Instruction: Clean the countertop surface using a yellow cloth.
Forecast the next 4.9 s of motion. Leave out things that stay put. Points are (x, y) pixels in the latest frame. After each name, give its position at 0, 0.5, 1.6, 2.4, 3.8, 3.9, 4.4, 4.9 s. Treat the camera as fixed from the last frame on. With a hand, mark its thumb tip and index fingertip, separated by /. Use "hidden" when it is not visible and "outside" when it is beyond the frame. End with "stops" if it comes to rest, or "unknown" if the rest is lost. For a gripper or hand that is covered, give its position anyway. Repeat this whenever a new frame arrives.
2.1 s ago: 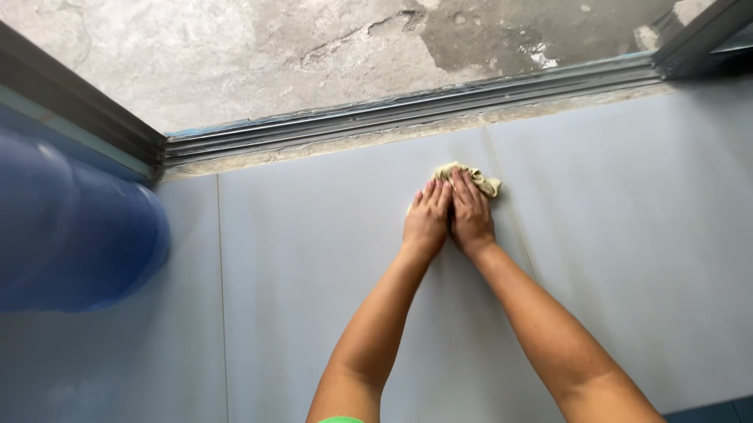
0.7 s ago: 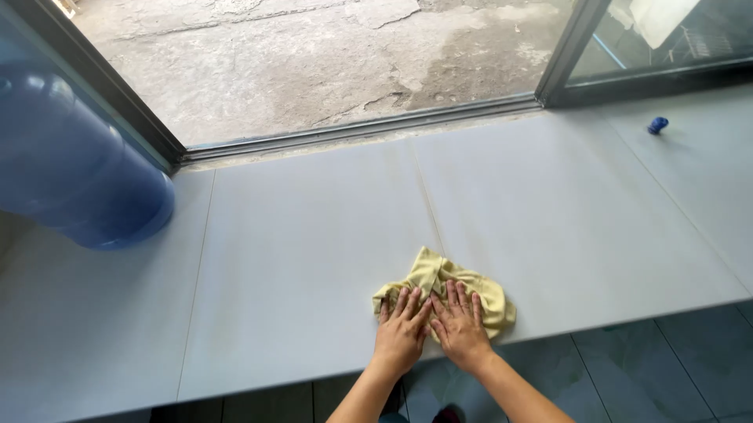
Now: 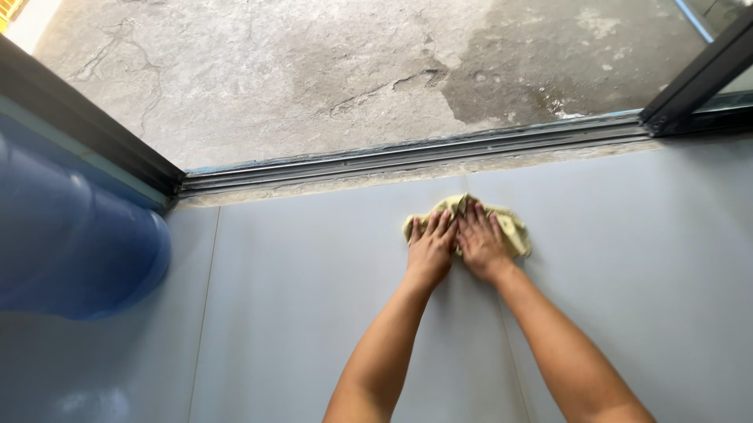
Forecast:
yellow cleaning cloth: (466, 227) (460, 204) outside (394, 332) (356, 375) outside outside (336, 260)
left hand: (452, 241)/(455, 218) (446, 229)/(449, 212) outside (391, 330)/(388, 303) (345, 400)/(347, 371) outside outside (327, 258)/(325, 238)
right hand: (460, 236)/(460, 210) (454, 231)/(454, 207) outside (397, 341)/(396, 306) (358, 406)/(357, 369) outside outside (333, 262)/(328, 236)

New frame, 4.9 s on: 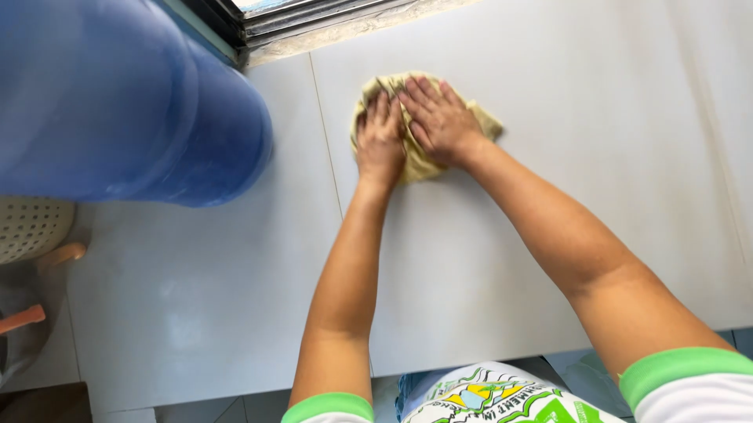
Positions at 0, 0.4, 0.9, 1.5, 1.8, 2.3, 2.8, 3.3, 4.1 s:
yellow cleaning cloth: (414, 126) (367, 75) (401, 222) (407, 399) (392, 313) (360, 137) (370, 181) (361, 381) (354, 291)
left hand: (400, 124)/(397, 98) (348, 77)/(350, 50) (399, 240)/(396, 215) (398, 413)/(397, 389) (386, 307)/(385, 281) (358, 131)/(355, 105) (375, 204)/(365, 178) (364, 400)/(365, 379) (354, 295)/(349, 266)
right hand: (414, 127)/(403, 94) (365, 68)/(354, 36) (408, 255)/(402, 224) outside/(401, 402) (395, 325)/(389, 291) (362, 141)/(358, 106) (374, 213)/(367, 177) (366, 420)/(360, 401) (354, 309)/(351, 273)

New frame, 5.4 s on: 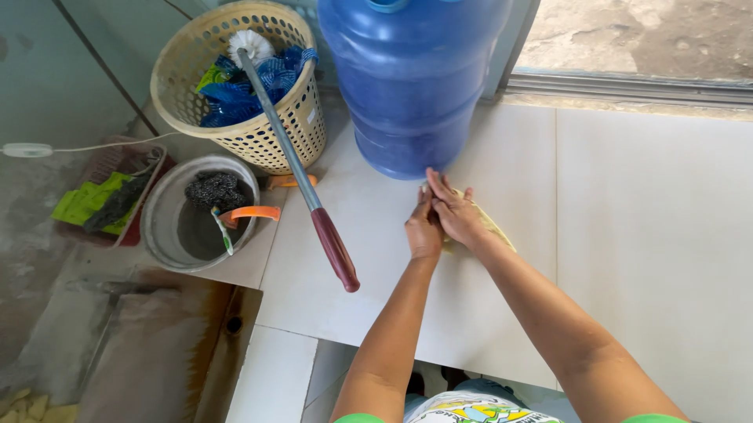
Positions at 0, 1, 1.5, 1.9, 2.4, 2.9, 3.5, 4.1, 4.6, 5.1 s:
yellow cleaning cloth: (468, 217) (499, 290) (510, 226) (493, 113) (497, 111) (468, 269) (437, 359) (448, 321) (447, 248) (435, 244)
left hand: (435, 204)/(430, 186) (456, 269)/(458, 241) (490, 258)/(483, 230) (486, 125)/(479, 105) (483, 127)/(486, 113) (454, 287)/(458, 275) (417, 327)/(417, 316) (433, 333)/(429, 302) (432, 247)/(432, 221) (416, 254)/(423, 230)
right hand: (438, 201)/(433, 169) (530, 283)/(555, 252) (492, 246)/(498, 223) (488, 117)/(488, 97) (500, 121)/(501, 106) (476, 293)/(473, 282) (470, 356)/(470, 343) (461, 347)/(454, 319) (443, 252)/(438, 230) (441, 269)/(446, 251)

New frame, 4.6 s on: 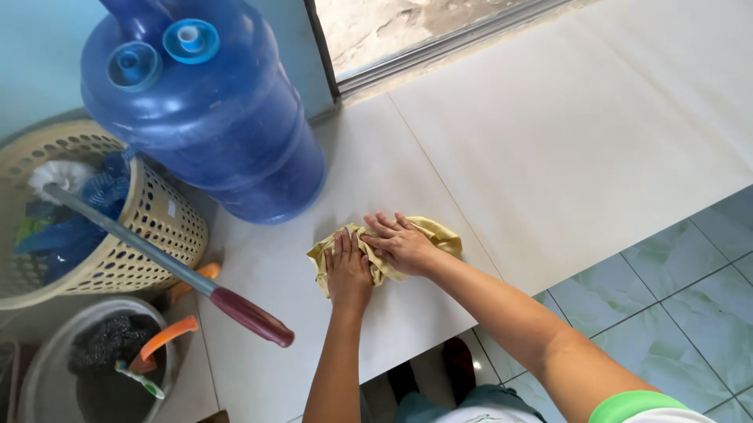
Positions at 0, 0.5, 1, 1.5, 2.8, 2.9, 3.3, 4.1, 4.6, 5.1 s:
yellow cleaning cloth: (379, 249) (366, 252) (396, 357) (349, 358) (389, 299) (410, 292) (433, 278) (456, 165) (434, 166) (317, 301)
left hand: (366, 256)/(353, 233) (356, 270)/(350, 245) (382, 369)/(376, 373) (360, 391)/(337, 371) (397, 330)/(398, 311) (415, 324)/(419, 305) (440, 309)/(440, 286) (460, 184)/(456, 163) (444, 185)/(446, 178) (340, 332)/(333, 317)
right hand: (377, 255)/(362, 238) (383, 271)/(378, 253) (422, 377)/(413, 363) (378, 385)/(356, 364) (432, 322)/(409, 314) (450, 315)/(432, 308) (462, 306)/(450, 278) (468, 181)/(458, 158) (463, 182)/(449, 172) (345, 305)/(328, 307)

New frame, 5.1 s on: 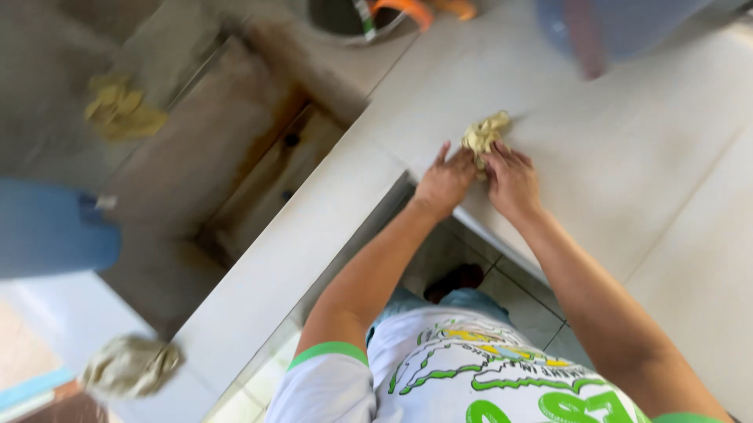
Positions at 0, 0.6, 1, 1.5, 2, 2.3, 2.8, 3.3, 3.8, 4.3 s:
yellow cleaning cloth: (484, 140) (277, 288) (203, 301) (247, 222) (245, 233) (237, 236) (229, 234) (221, 241) stops
left hand: (463, 177)/(472, 164) (260, 325)/(259, 323) (219, 311)/(192, 309) (216, 225)/(226, 211) (219, 230)/(224, 224) (207, 231)/(214, 227) (203, 231)/(216, 222) (211, 235)/(220, 230) (191, 229)/(198, 225) (194, 226)/(201, 221)
right hand: (495, 168)/(485, 152) (270, 306)/(260, 301) (212, 292)/(205, 288) (180, 192)/(172, 190) (167, 230)/(154, 224) (172, 231)/(161, 223) (209, 212)/(216, 219) (167, 224)/(165, 211) (176, 232)/(180, 220) (178, 223)/(180, 221)

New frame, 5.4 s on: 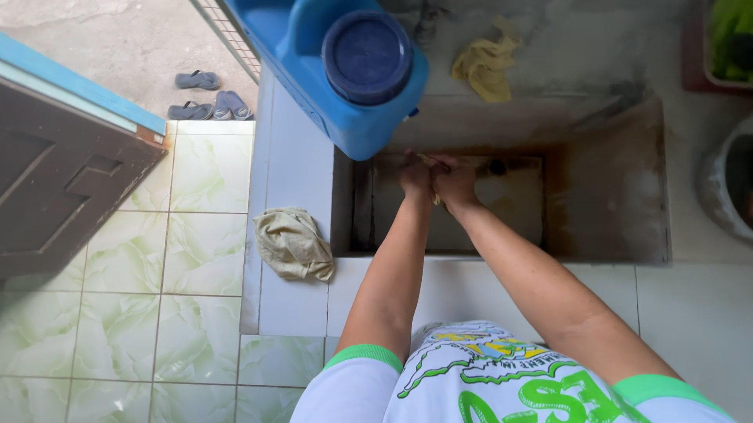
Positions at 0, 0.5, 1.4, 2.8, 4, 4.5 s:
yellow cleaning cloth: (435, 176) (465, 177) (665, 280) (572, 269) (508, 215) (467, 281)
left hand: (407, 143)/(421, 151) (453, 147)/(455, 148) (551, 223)/(555, 226) (561, 316)/(571, 286) (497, 241)/(502, 213) (446, 324)/(452, 294)
right hand: (434, 165)/(428, 156) (479, 166)/(475, 158) outside (575, 298)/(590, 267) (506, 224)/(512, 190) (457, 307)/(455, 272)

